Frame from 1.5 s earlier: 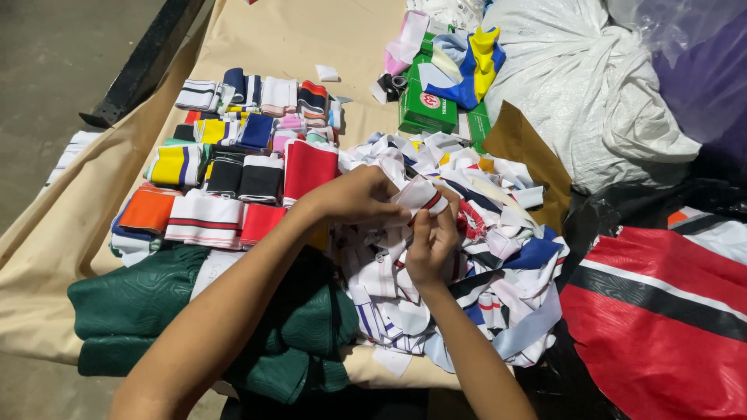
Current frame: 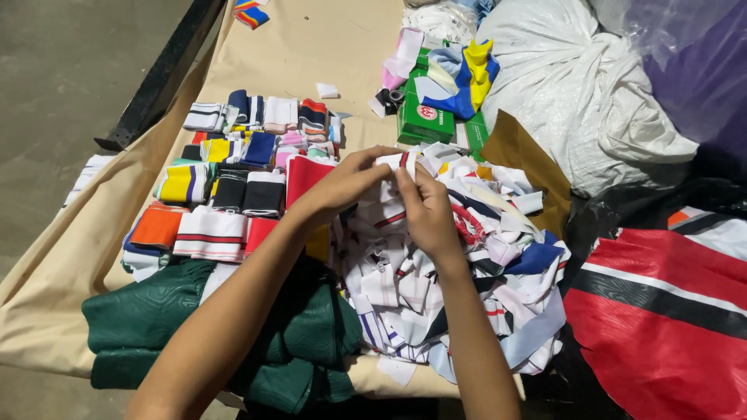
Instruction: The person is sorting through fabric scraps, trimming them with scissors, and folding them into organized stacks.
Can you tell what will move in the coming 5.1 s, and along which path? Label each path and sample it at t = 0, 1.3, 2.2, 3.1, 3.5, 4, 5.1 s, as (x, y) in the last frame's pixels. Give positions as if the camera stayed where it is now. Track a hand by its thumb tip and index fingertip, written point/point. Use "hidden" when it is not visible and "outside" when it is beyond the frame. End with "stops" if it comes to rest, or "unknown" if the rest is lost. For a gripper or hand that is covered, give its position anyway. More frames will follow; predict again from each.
white fabric strip with red and black stripe: (398, 167) (396, 170) (380, 162) (389, 165) (402, 179) (412, 181) (409, 175)
left hand: (400, 168)/(412, 150) (393, 164)/(403, 133) (373, 133)/(366, 108) (363, 135)/(326, 96) (388, 181)/(383, 96) (405, 187)/(411, 102) (406, 168)/(413, 156)
right hand: (402, 171)/(383, 182) (399, 189)/(410, 170) (394, 201)/(400, 211) (408, 187)/(435, 164) (408, 186)/(412, 180) (408, 179)/(411, 180) (405, 184)/(405, 183)

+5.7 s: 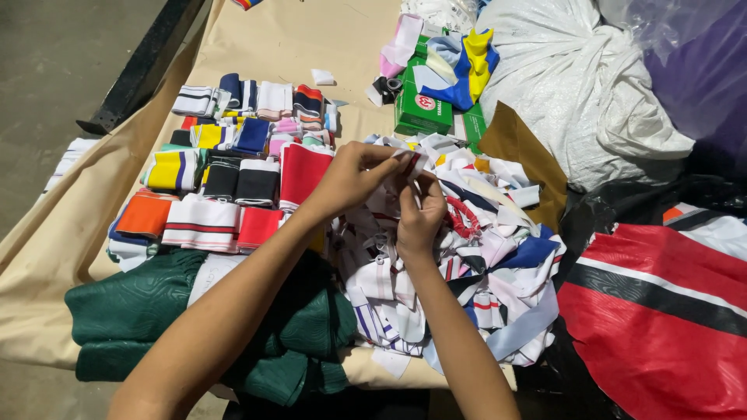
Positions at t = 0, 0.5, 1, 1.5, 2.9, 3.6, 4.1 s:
white fabric strip with red and black stripe: (407, 166) (355, 127) (343, 131) (322, 124) (394, 170) (400, 187) (390, 171)
left hand: (400, 162)/(413, 153) (317, 90)/(328, 84) (284, 73)/(304, 68) (248, 71)/(277, 67) (383, 186)/(390, 182) (385, 195)/(373, 194) (376, 164)/(365, 159)
right hand: (401, 181)/(406, 170) (392, 182)/(388, 170) (399, 184)/(402, 165) (392, 171)/(403, 178) (405, 171)/(413, 169) (427, 178)/(437, 178) (422, 171)/(426, 165)

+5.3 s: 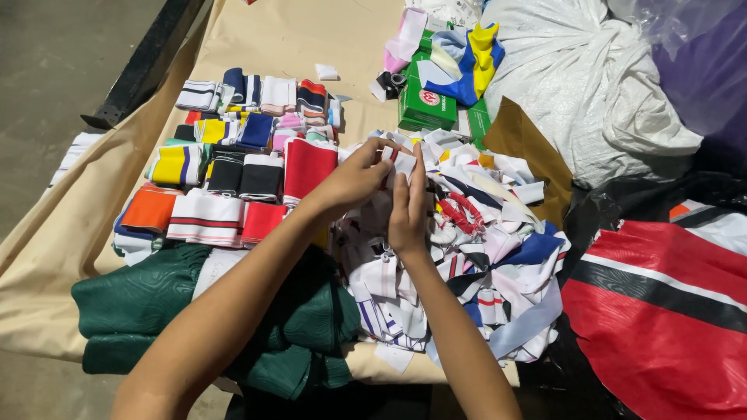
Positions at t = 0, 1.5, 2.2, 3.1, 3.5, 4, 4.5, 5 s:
white fabric strip with red and black stripe: (396, 160) (397, 129) (285, 112) (282, 127) (286, 134) hidden hidden hidden
small folded mint green and white fabric bundle: (321, 133) (321, 133) hidden hidden hidden hidden hidden (332, 119)
left hand: (390, 169)/(402, 153) (371, 138)/(366, 154) (269, 105)/(268, 111) (276, 141)/(281, 139) (280, 139)/(276, 145) (290, 143)/(291, 150) (305, 102)/(303, 137) (313, 99)/(313, 97)
right hand: (402, 176)/(419, 145) (409, 140)/(413, 129) (280, 119)/(273, 113) (279, 139)/(282, 126) (293, 142)/(298, 132) (308, 128)/(310, 125) (323, 149)/(326, 151) (319, 110)/(318, 110)

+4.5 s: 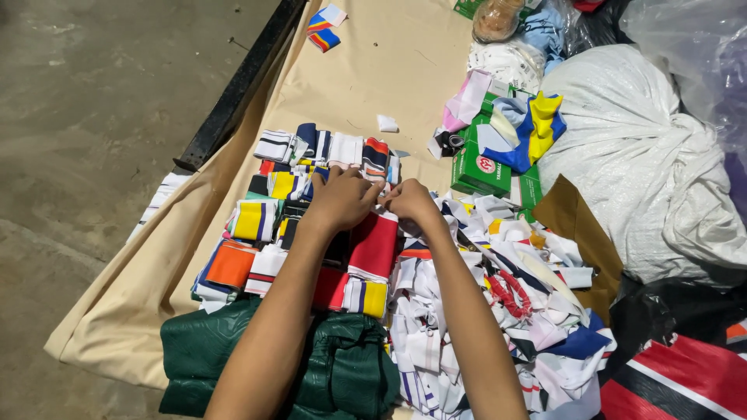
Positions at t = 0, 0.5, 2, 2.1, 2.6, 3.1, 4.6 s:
left hand: (384, 179)/(372, 203) (390, 175)/(387, 167) (382, 180)/(382, 170) (378, 180)/(380, 169) (380, 187)/(383, 175) (383, 182)/(389, 171) (385, 183)/(391, 165)
right hand: (382, 205)/(383, 204) (391, 180)/(389, 176) (388, 184)/(396, 166) (391, 184)/(401, 164) (384, 185)/(396, 178) (381, 189)/(395, 184) (389, 184)/(391, 172)

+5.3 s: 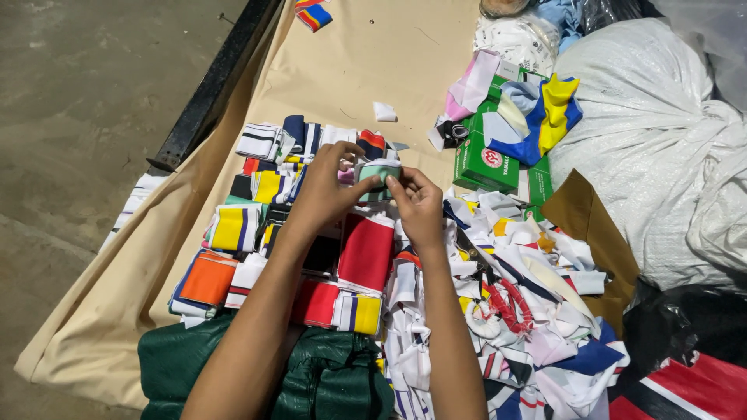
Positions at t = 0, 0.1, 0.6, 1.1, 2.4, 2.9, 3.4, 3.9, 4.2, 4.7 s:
small folded mint green and white fabric bundle: (378, 177) (384, 178) (379, 180) (381, 180) (391, 202) (385, 218) stops
tangled bunch of mostly white fabric scraps: hidden hidden hidden hidden hidden (433, 257) (458, 255) (471, 202) (436, 198) (465, 228)
yellow fabric strip with navy and white edge: hidden hidden hidden hidden hidden (441, 280) (449, 250) (458, 214) (465, 190) (460, 242)
left hand: (378, 179)/(363, 156) (367, 170)/(355, 162) (374, 182)/(375, 176) (376, 181)/(377, 181) (397, 176)/(394, 178) (413, 272)/(418, 270) (458, 284)/(464, 238) (465, 277)/(484, 260) (470, 247)/(487, 233) (460, 227)/(424, 252)
right hand: (387, 178)/(388, 169) (391, 177)/(396, 166) (373, 189)/(380, 184) (377, 186)/(386, 172) (418, 174)/(418, 170) (441, 291)/(447, 264) (486, 249)/(475, 238) (533, 190)/(511, 162) (480, 165)/(482, 159) (500, 244)/(489, 254)

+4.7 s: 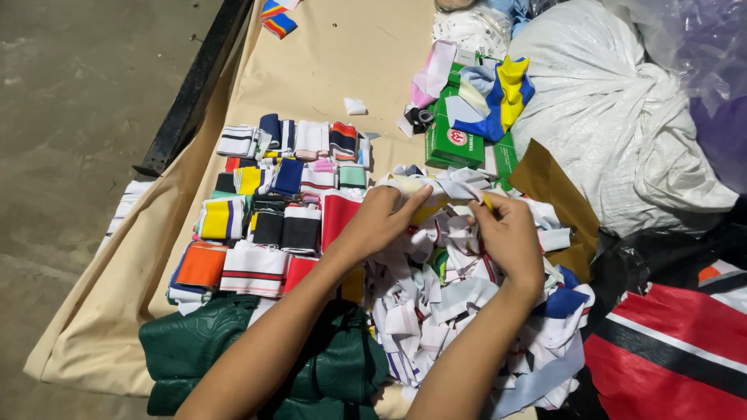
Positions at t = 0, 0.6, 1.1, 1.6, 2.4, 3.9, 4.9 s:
tangled bunch of mostly white fabric scraps: (434, 196) (406, 151) (366, 140) (394, 175) (398, 190) (418, 226) hidden
yellow fabric strip with navy and white edge: (432, 210) (399, 182) (344, 124) hidden hidden (461, 205) (388, 180)
left hand: (428, 194)/(401, 224) (394, 175)/(386, 169) (402, 183)/(411, 188) (385, 161)/(392, 140) (392, 172)/(401, 162) (416, 206)/(412, 202) (388, 165)/(384, 189)
right hand: (467, 207)/(459, 218) (433, 128)/(418, 155) (380, 118)/(395, 151) (404, 218)/(412, 214) (439, 193)/(428, 179) (445, 205)/(453, 239) (418, 171)/(406, 166)

